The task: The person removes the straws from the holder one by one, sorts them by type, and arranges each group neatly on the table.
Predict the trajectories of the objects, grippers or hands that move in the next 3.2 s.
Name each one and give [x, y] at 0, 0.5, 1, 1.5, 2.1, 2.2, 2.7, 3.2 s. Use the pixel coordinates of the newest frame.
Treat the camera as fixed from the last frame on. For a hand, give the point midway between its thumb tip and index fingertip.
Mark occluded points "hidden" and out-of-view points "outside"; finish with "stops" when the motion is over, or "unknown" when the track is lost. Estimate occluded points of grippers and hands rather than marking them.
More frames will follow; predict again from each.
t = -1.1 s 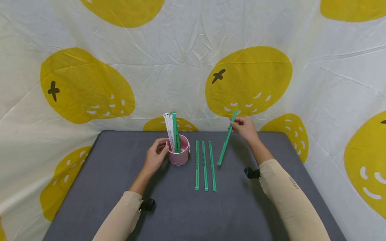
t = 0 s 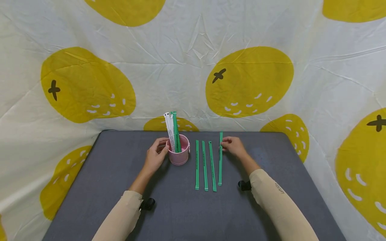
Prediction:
green wrapped straw: [221, 159] [220, 163] [220, 165] stops
right hand: [225, 142] [223, 147] [222, 149] stops

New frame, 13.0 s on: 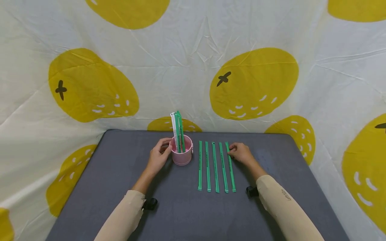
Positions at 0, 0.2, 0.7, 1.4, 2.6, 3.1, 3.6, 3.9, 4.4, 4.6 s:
green wrapped straw: [182, 132] [182, 132] [182, 132] [182, 132] [182, 132] [182, 132] [182, 133] [182, 132] [187, 125] [191, 122]
right hand: [233, 151] [234, 151] [235, 150] [225, 137] [189, 121] [183, 121] [183, 124] [184, 123] [190, 113] [195, 109]

